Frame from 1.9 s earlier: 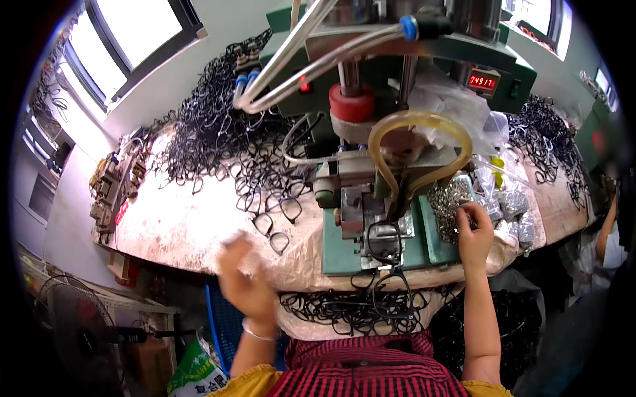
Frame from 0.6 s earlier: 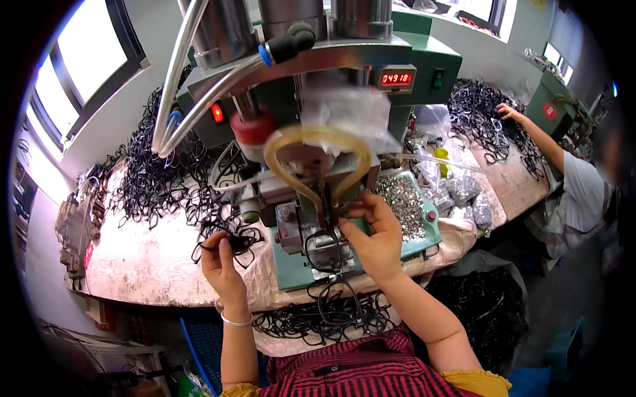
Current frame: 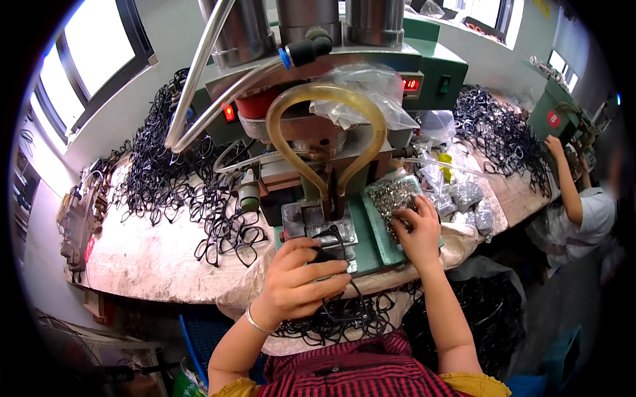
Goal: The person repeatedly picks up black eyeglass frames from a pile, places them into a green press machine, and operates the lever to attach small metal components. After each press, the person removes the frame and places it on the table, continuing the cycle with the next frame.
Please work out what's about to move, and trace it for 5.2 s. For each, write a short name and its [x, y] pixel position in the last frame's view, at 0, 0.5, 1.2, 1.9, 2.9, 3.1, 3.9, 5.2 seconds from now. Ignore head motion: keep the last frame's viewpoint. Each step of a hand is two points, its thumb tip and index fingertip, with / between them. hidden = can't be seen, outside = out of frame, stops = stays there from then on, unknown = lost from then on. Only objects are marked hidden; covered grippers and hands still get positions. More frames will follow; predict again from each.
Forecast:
black eyeglass frame: hidden hidden hidden [156, 176] [261, 231] [332, 275] [281, 295] hidden
left hand: [336, 290]/[346, 275] [219, 282]/[215, 279] [204, 220]/[200, 224] [164, 180]/[161, 175] [281, 244]/[276, 236] [337, 288]/[347, 276] outside [236, 237]/[239, 224]
right hand: [398, 222]/[401, 213] [432, 215]/[428, 209] [445, 247]/[447, 241] [334, 226]/[348, 193] [336, 240]/[350, 202] [388, 214]/[393, 190] [416, 201]/[414, 194] [335, 232]/[348, 197]

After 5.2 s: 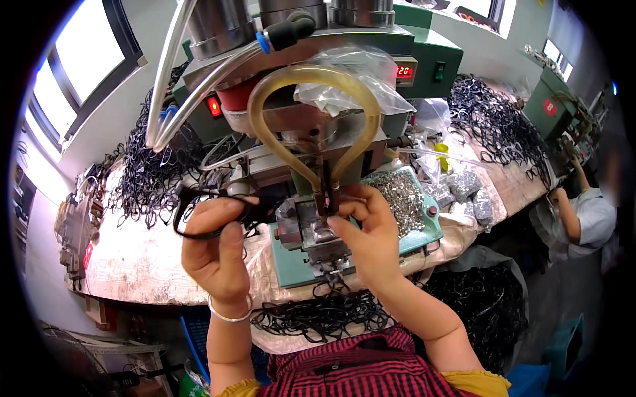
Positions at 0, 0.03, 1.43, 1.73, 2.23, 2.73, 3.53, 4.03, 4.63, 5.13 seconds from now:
black eyeglass frame: [227, 208] [227, 219] [336, 274] [336, 274] [336, 274] hidden hidden hidden hidden hidden
black eyeglass frame: hidden hidden [222, 229] [203, 217] [214, 248] [337, 271] [337, 273] [337, 273] [337, 273] hidden
black eyeglass frame: hidden hidden hidden hidden hidden hidden hidden [213, 241] [215, 243] [260, 261]
left hand: [227, 237]/[229, 223] [230, 240]/[233, 228] [225, 234]/[233, 227] [213, 222]/[210, 210] [215, 249]/[221, 235] [334, 287]/[342, 274] [212, 253]/[210, 244] [190, 234]/[198, 238] [210, 243]/[220, 241] [259, 272]/[258, 253]
right hand: [331, 227]/[343, 191] [331, 231]/[344, 192] [411, 211]/[410, 205] [401, 234]/[399, 227] [337, 221]/[352, 186] [400, 212]/[403, 202] [407, 192]/[405, 187] [436, 242]/[438, 237] [339, 222]/[352, 190] [336, 225]/[341, 195]

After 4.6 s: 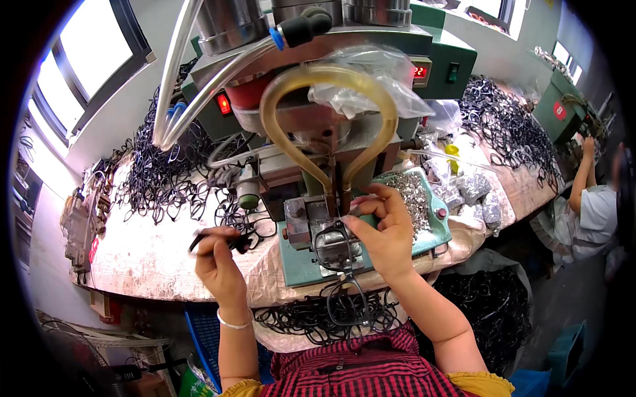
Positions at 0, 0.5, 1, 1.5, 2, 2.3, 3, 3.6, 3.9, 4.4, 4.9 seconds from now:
black eyeglass frame: [223, 239] [270, 258] [245, 199] [238, 231] [239, 211] [288, 262] [274, 254] [341, 270] stops
bunch of black eyeglass frames: [328, 318] [328, 318] [328, 318] [328, 318] [328, 318] [328, 318] [328, 318] [328, 318] [328, 317] [456, 351] hidden
left hand: [218, 239]/[228, 237] [267, 270]/[267, 251] [268, 210]/[262, 200] [240, 228]/[244, 224] [258, 216]/[253, 211] [304, 270]/[302, 261] [293, 263]/[294, 250] [332, 290]/[333, 270] [286, 334]/[273, 308] [443, 362]/[460, 338] [218, 233]/[220, 227]
right hand: [349, 221]/[363, 189] [346, 224]/[352, 193] [425, 202]/[423, 195] [340, 222]/[353, 191] [343, 222]/[360, 178] [354, 226]/[357, 188] [345, 227]/[329, 222] [378, 263]/[378, 258] [379, 254]/[381, 250] [409, 213]/[407, 205] [371, 224]/[372, 213]

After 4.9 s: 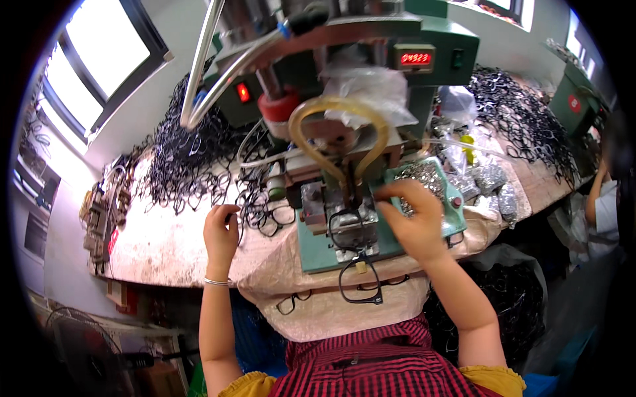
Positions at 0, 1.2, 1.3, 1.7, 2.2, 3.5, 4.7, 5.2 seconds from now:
black eyeglass frame: [235, 216] [360, 252] [357, 251] [367, 249] [367, 249] hidden hidden hidden
black eyeglass frame: hidden hidden hidden hidden hidden [226, 213] [361, 259] [374, 304]
left hand: [240, 220]/[242, 214] [365, 237]/[372, 250] [358, 234]/[373, 248] [293, 258]/[322, 259] [253, 263]/[270, 258] [220, 216]/[228, 205] [360, 265]/[366, 256] [246, 242]/[238, 229]
right hand: [387, 209]/[387, 198] [382, 294]/[379, 289] [367, 300]/[364, 295] [376, 294]/[376, 285] [358, 303]/[356, 296] [362, 208]/[368, 190] [453, 176]/[456, 175] [427, 176]/[429, 172]

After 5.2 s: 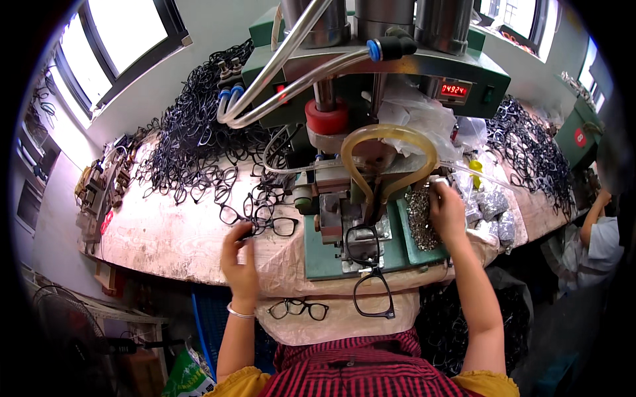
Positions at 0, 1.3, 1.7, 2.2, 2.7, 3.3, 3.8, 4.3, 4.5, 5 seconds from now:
black eyeglass frame: hidden [263, 209] [280, 235] [375, 269] [371, 274] stops
black eyeglass frame: hidden hidden hidden hidden hidden [234, 218] [268, 245] [234, 221] [347, 314] [360, 272]
left hand: [249, 246]/[242, 231] [275, 208]/[259, 195] [293, 255]/[295, 259] [371, 286]/[381, 275] [231, 249]/[226, 242] [237, 220]/[237, 220] [255, 230]/[265, 236] [243, 208]/[270, 209] [348, 265]/[359, 281] [366, 253]/[381, 270]
right hand: [434, 195]/[436, 191] [367, 225]/[389, 190] [435, 247]/[442, 238] [441, 204]/[441, 199] [456, 216]/[455, 211] [451, 248]/[453, 243] [381, 220]/[394, 200] [369, 226]/[383, 196] [385, 233]/[392, 194] [457, 228]/[460, 220]

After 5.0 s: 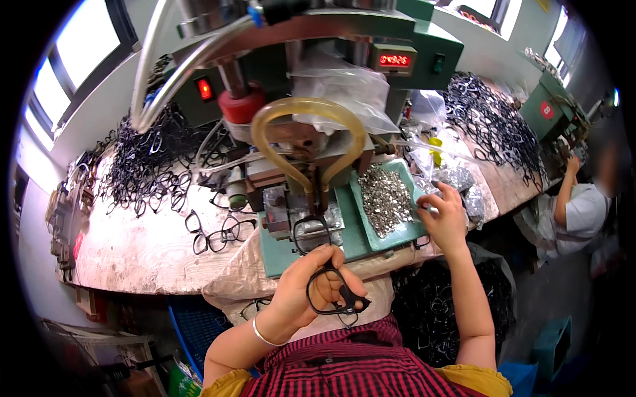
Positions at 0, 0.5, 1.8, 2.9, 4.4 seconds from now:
black eyeglass frame: hidden hidden [208, 194] [340, 261] [340, 261]
left hand: [321, 246]/[339, 263] [182, 227]/[181, 218] [223, 206]/[222, 194] [167, 241]/[164, 236] [243, 233]/[243, 226]
right hand: [422, 209]/[424, 201] [402, 193]/[403, 189] [322, 213]/[340, 170] [413, 198]/[412, 190] [317, 221]/[335, 175]

